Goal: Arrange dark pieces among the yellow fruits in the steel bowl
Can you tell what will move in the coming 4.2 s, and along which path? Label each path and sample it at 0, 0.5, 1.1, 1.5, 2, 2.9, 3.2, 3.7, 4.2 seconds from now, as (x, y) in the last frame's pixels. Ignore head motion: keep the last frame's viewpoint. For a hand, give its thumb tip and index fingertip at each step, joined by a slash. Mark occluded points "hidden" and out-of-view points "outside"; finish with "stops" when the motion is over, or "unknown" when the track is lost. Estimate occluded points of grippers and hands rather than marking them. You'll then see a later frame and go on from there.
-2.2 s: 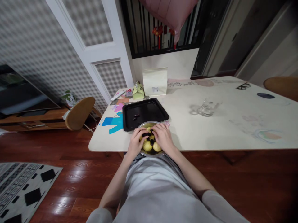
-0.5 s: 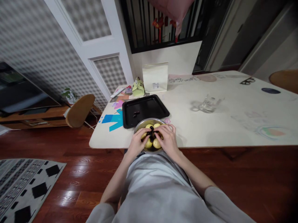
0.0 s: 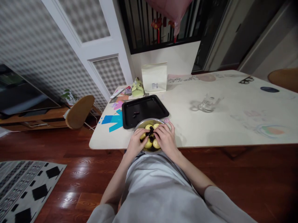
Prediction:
left hand: (148, 136)/(151, 133) (150, 136)/(150, 132) (144, 138)/(146, 135) (144, 140)/(149, 137) (143, 138)/(147, 136) (134, 127)/(137, 126) (133, 119)/(136, 115) (134, 117)/(139, 113) (138, 123)/(140, 121)
right hand: (155, 132)/(152, 133) (157, 133)/(155, 134) (157, 133)/(155, 134) (157, 134)/(154, 134) (150, 138)/(147, 137) (156, 136)/(154, 138) stops

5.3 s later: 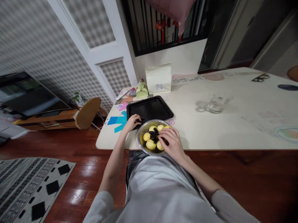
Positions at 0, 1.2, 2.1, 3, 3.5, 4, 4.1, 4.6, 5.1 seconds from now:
left hand: (141, 123)/(141, 122) (153, 137)/(155, 136) (150, 135)/(149, 134) (151, 135)/(150, 136) (152, 133)/(153, 130) (157, 137)/(157, 128) (157, 137)/(158, 128) (153, 134)/(154, 126) (146, 132)/(147, 125)
right hand: (160, 137)/(158, 138) (158, 134)/(155, 128) (161, 139)/(160, 139) (162, 140)/(161, 141) (163, 138)/(162, 140) (161, 139)/(157, 135) (160, 139)/(155, 136) (161, 133)/(158, 133) (163, 133)/(160, 133)

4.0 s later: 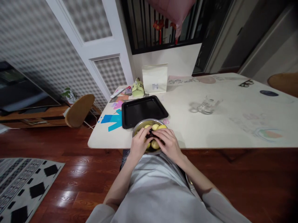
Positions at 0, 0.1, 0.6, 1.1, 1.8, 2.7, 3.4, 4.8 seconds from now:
bunch of dark pieces: (150, 134) (150, 135) (150, 134) (150, 134) (151, 135) (153, 135) (153, 136) (131, 118)
left hand: (152, 135)/(152, 127) (152, 136)/(154, 127) (148, 133)/(150, 125) (141, 131)/(143, 124) (153, 140)/(152, 128) (158, 138)/(153, 130) (159, 139)/(157, 133) (135, 117)/(133, 117)
right hand: (156, 138)/(152, 134) (155, 138)/(150, 134) (156, 132)/(153, 132) (158, 132)/(155, 132) (165, 131)/(162, 132) (159, 137)/(155, 135) (159, 137)/(154, 135) (156, 139)/(153, 137)

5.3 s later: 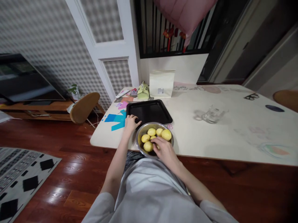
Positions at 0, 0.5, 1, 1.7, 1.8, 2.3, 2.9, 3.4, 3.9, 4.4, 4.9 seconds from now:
steel bowl: (154, 140) (154, 140) (154, 140) (155, 141) (155, 141) (155, 133) (158, 107) (156, 104) (161, 101) (175, 110) (158, 147)
yellow fruit: hidden hidden hidden hidden hidden hidden hidden hidden hidden (155, 116) (146, 120)
group of yellow fruits: (155, 138) (155, 138) (155, 138) (155, 138) (155, 138) (160, 134) (160, 108) (158, 108) (160, 112) (158, 111) (157, 111)
left hand: (140, 121)/(139, 120) (140, 122)/(139, 115) (141, 122)/(139, 114) (140, 119)/(139, 114) (139, 118)/(139, 114) (159, 136)/(161, 123) (163, 114)/(155, 104) (165, 116)/(153, 104) (164, 117)/(154, 105) (157, 116)/(155, 109) (146, 123)/(148, 117)
right hand: (155, 144)/(150, 143) (139, 113)/(139, 112) (138, 117)/(139, 116) (158, 125)/(159, 126) (160, 127)/(161, 128) (163, 122)/(166, 127) (168, 102)/(168, 103) (164, 101)/(165, 100) (169, 98)/(169, 94) (189, 104)/(189, 104) (167, 133)/(165, 135)

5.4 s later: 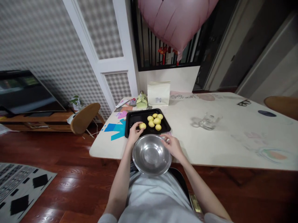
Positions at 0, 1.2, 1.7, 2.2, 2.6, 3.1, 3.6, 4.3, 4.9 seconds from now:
yellow fruit: (142, 126) (153, 148) (152, 149) (150, 149) (149, 146) (149, 145) stops
yellow fruit: (158, 128) (158, 127) (157, 126) (158, 149) (156, 148) stops
yellow fruit: hidden hidden hidden (157, 127) (157, 127) (157, 126) (157, 126) (143, 155) (145, 155)
left hand: (144, 128)/(144, 124) (151, 151)/(156, 143) (150, 152)/(154, 144) (149, 152)/(154, 146) (148, 150)/(152, 143) (148, 149)/(151, 142) (146, 147)/(149, 141) (138, 142)/(144, 137) (142, 146)/(146, 138)
right hand: (161, 140)/(159, 137) (162, 127)/(157, 123) (158, 125)/(153, 120) (161, 151)/(155, 148) (159, 150)/(152, 147) (159, 132)/(155, 130) (157, 128)/(155, 125) (146, 156)/(141, 157) (155, 133)/(151, 132)

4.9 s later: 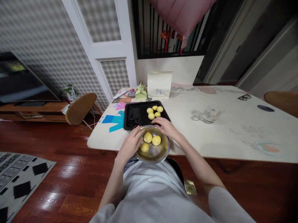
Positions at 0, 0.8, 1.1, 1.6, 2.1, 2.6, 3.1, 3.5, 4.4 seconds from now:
yellow fruit: (157, 115) (160, 116) (159, 125) (150, 148) (149, 144) (149, 145) (150, 148) (149, 145) (149, 145)
left hand: (142, 138)/(146, 130) (145, 145)/(152, 136) (145, 143)/(152, 135) (144, 144)/(150, 135) (142, 144)/(150, 135) (141, 146)/(150, 135) (144, 150)/(152, 135) (147, 149)/(153, 134) (147, 148)/(151, 132)
right hand: (155, 126)/(151, 124) (162, 118)/(157, 116) (160, 129)/(156, 124) (150, 151)/(146, 147) (149, 147)/(145, 142) (154, 147)/(147, 141) (153, 146)/(150, 143) (157, 135)/(155, 134) (159, 119)/(155, 112)

